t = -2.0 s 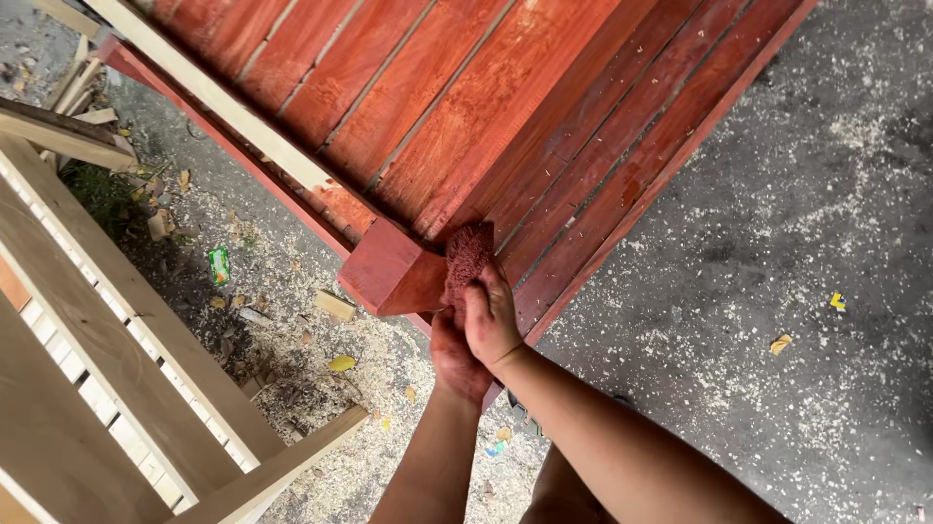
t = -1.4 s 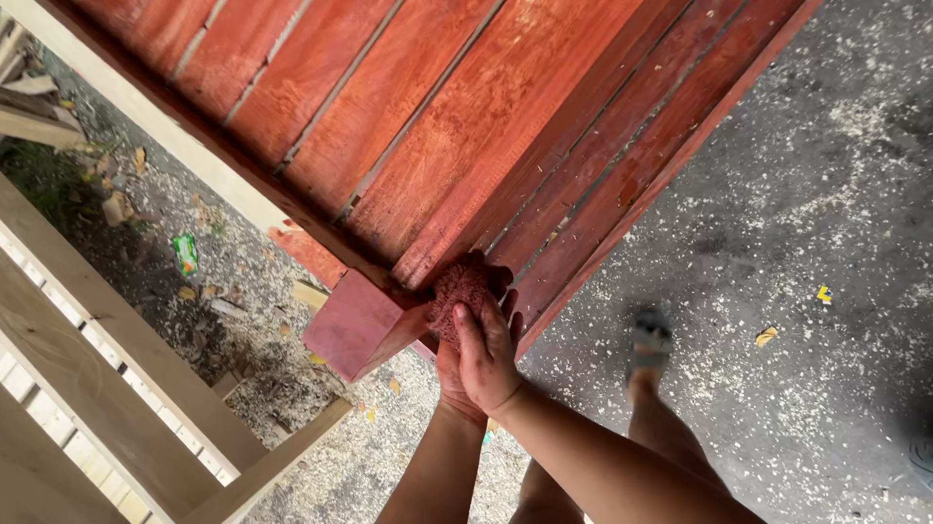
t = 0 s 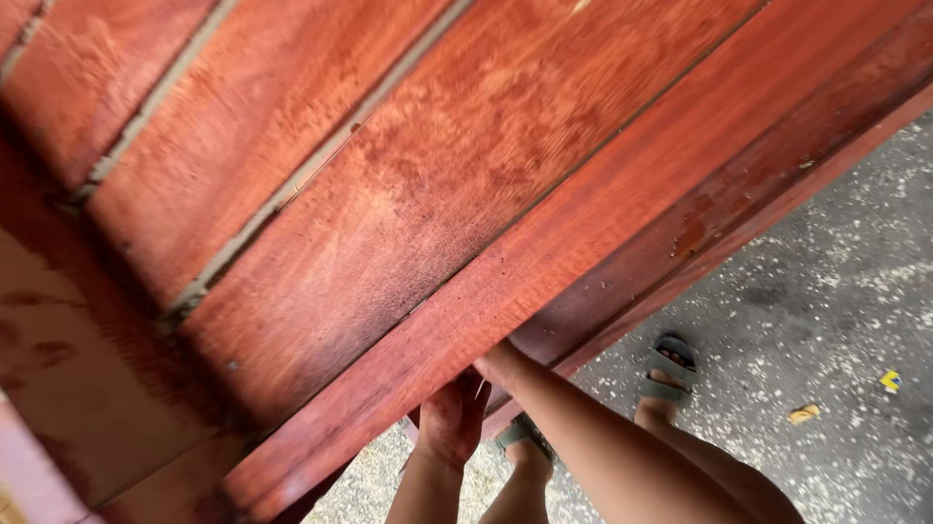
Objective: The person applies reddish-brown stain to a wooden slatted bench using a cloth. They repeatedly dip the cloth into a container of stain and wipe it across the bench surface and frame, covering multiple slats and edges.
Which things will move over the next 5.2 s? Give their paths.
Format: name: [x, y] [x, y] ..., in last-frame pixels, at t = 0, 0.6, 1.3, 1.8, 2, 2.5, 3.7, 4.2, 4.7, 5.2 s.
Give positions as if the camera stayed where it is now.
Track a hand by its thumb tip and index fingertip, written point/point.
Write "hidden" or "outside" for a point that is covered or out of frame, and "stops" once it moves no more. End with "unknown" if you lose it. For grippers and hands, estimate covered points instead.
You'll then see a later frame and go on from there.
reddish-brown staining cloth: hidden hidden hidden hidden [511, 314] [450, 342] [354, 307] [324, 301] [372, 347] [75, 348]
left hand: [434, 357]/[468, 344] [437, 376]/[456, 359] [445, 372]/[462, 360] [442, 363]/[463, 352] [457, 369]/[466, 359] [445, 384]/[454, 351] [202, 355]/[216, 315] [222, 344]/[260, 326] [237, 335]/[275, 316] [135, 273]/[133, 133]
right hand: [444, 313]/[428, 303] [467, 332]/[456, 316] [480, 332]/[473, 318] [471, 293]/[456, 289] [472, 307]/[454, 306] [450, 357]/[432, 351] [320, 366]/[366, 342] [250, 368]/[329, 320] [305, 308]/[348, 246] unknown

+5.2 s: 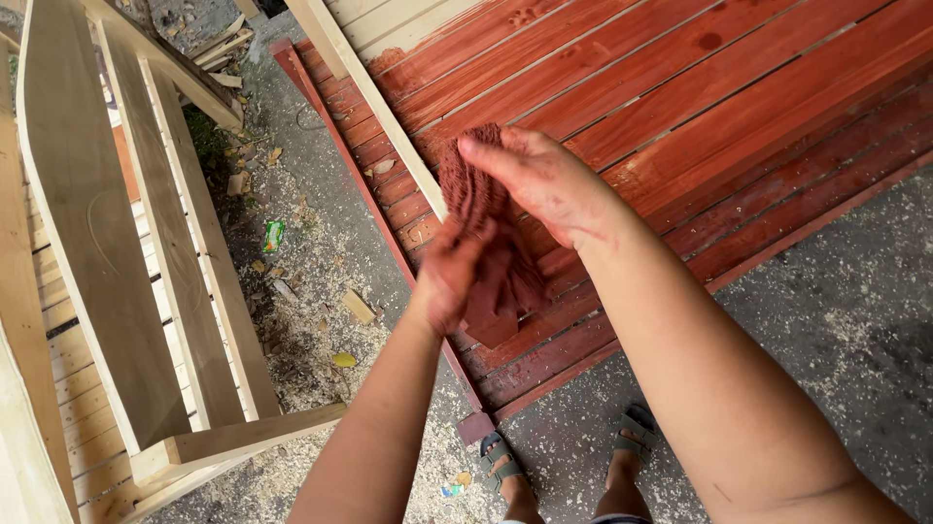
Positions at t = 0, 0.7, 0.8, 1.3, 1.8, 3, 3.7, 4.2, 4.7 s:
reddish-brown staining cloth: [488, 240] [445, 220] [446, 218] [467, 256] [430, 198] [462, 247] [470, 249] [436, 185] [467, 107]
left hand: [491, 230]/[487, 198] [458, 243]/[446, 229] [454, 233]/[441, 220] [480, 272]/[460, 245] [439, 196]/[396, 158] [484, 277]/[469, 256] [470, 256]/[463, 256] [452, 197]/[423, 188] [468, 51]/[447, 46]
right hand: [472, 159]/[461, 165] [492, 169]/[489, 163] [485, 173]/[483, 167] [460, 184]/[461, 176] [455, 169]/[449, 148] [456, 170]/[448, 151] [453, 174]/[445, 157] [452, 167]/[437, 163] [519, 96]/[513, 98]

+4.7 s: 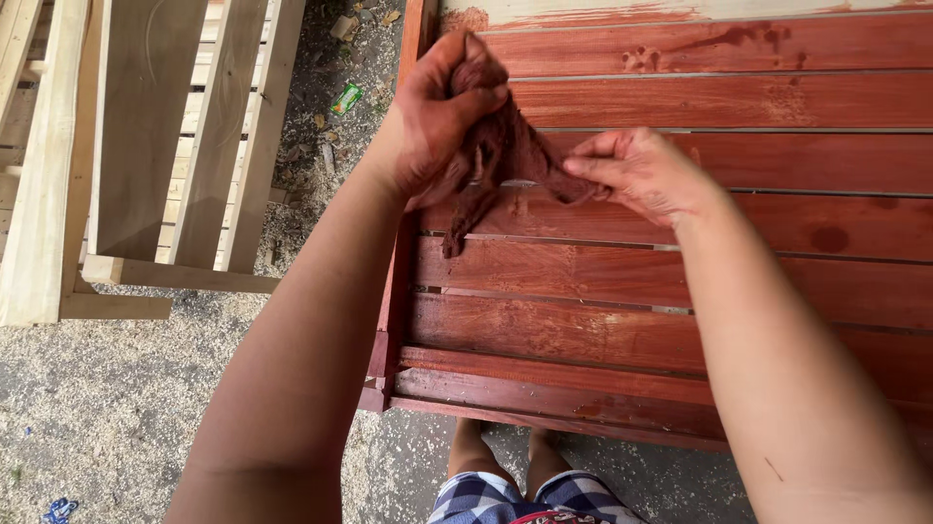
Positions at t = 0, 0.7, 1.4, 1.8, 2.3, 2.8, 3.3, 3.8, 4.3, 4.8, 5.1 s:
reddish-brown staining cloth: [496, 146] [514, 220] [518, 228] [523, 226] [527, 218] [524, 217] [521, 219] [518, 213] [519, 230] [510, 234] [508, 233]
left hand: [513, 94]/[501, 69] [384, 246]/[377, 240] [386, 238]/[380, 238] [390, 232]/[388, 233] [392, 225]/[393, 230] [389, 226]/[389, 231] [385, 231]/[385, 232] [381, 241]/[381, 245] [377, 245]/[374, 248] [378, 243]/[376, 246] [378, 242]/[376, 237]
right hand: [573, 158]/[567, 154] [428, 317]/[421, 305] [432, 339]/[432, 333] [439, 337]/[436, 332] [445, 326]/[445, 323] [450, 323]/[443, 320] [438, 325]/[433, 321] [457, 335]/[454, 335] [430, 341]/[429, 337] [416, 350]/[414, 343] [429, 345]/[423, 338]

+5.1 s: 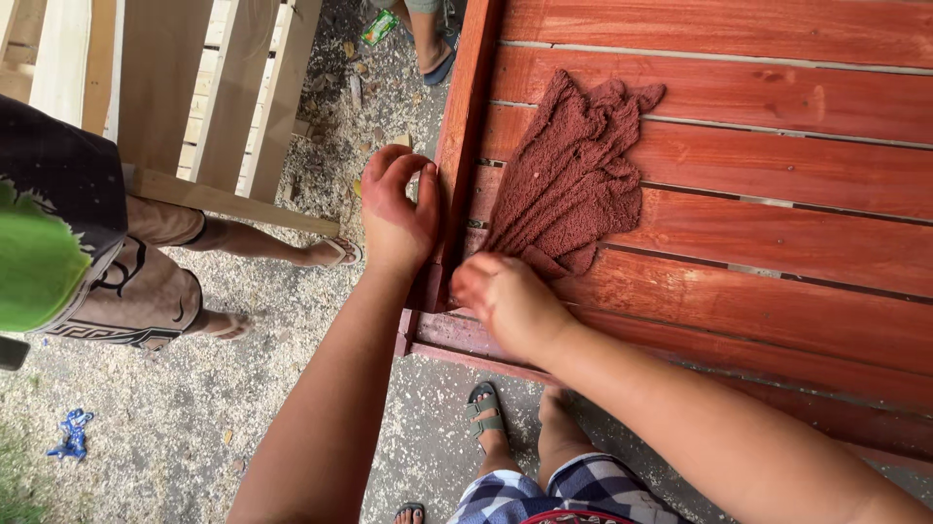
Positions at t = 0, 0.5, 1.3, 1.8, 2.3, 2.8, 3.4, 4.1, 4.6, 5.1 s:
reddish-brown staining cloth: [571, 175] [529, 187] [523, 146] [548, 17] outside [518, 153] [406, 200] [514, 278] [505, 274] [492, 259]
left hand: [426, 171]/[423, 166] [458, 187]/[457, 139] [494, 99]/[447, 45] outside [522, 29]/outside [482, 204]/[492, 155] [401, 166]/[436, 185] [508, 290]/[515, 292] [510, 288]/[505, 287] [475, 286]/[474, 274]
right hand: [470, 291]/[464, 282] [576, 134]/[564, 126] [553, 115]/[564, 87] [582, 146]/[594, 122] [576, 182]/[582, 157] [518, 193]/[508, 159] [571, 97]/[570, 80] [581, 127]/[589, 117] [571, 122]/[570, 116] [561, 126]/[562, 109]

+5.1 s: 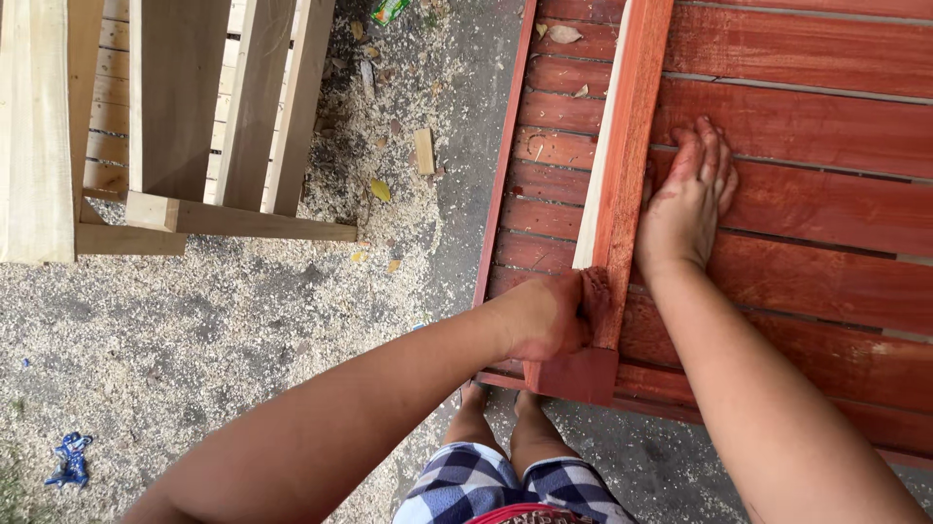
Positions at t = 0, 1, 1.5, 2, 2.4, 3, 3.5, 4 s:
reddish-brown staining cloth: [593, 298] [587, 288] [626, 164] [639, 163] [602, 292] [600, 303] [599, 292] [575, 321]
left hand: [580, 330]/[568, 312] [589, 292]/[597, 287] [622, 157]/[636, 145] [622, 145]/[628, 142] [599, 287]/[598, 293] [606, 308]/[605, 307] [597, 303]/[602, 294] [581, 318]/[591, 319]
right hand: [684, 157]/[677, 134] [708, 144]/[694, 138] [721, 158]/[708, 143] [666, 141]/[710, 78] [670, 151]/[716, 85] [661, 198]/[698, 151] [647, 245]/[674, 199] [634, 328]/[678, 304]

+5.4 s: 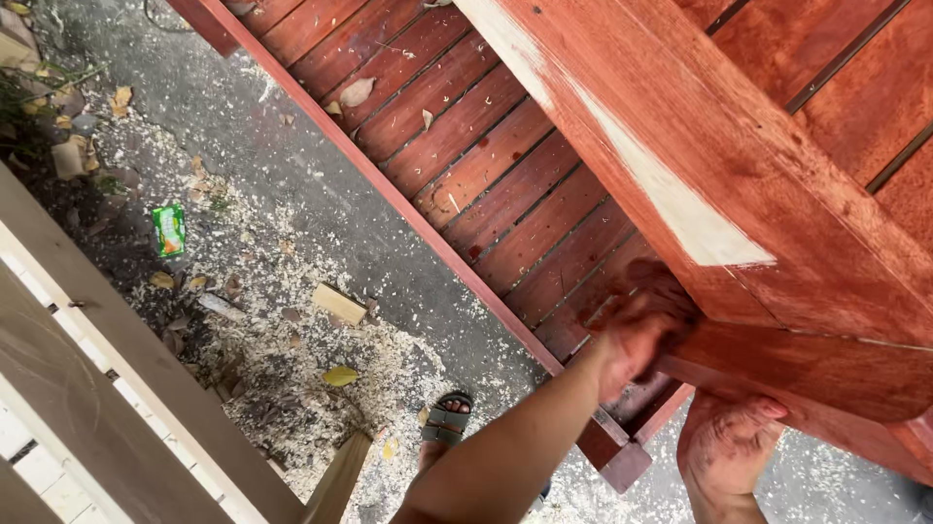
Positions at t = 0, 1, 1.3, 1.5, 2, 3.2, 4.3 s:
reddish-brown staining cloth: [659, 298] [636, 291] [664, 311] [697, 307] [621, 175] [601, 179] [558, 110]
left hand: [664, 317]/[672, 298] [632, 321]/[642, 306] [693, 326]/[694, 304] [751, 323]/[710, 254] [575, 111]/[516, 80] [580, 154]/[601, 123] [535, 84]/[497, 76]
right hand: [776, 398]/[766, 357] [725, 369]/[692, 368] [734, 370]/[739, 340] [861, 390]/outside [798, 204]/[779, 161] [695, 111]/[674, 84] [619, 56]/[623, 25]

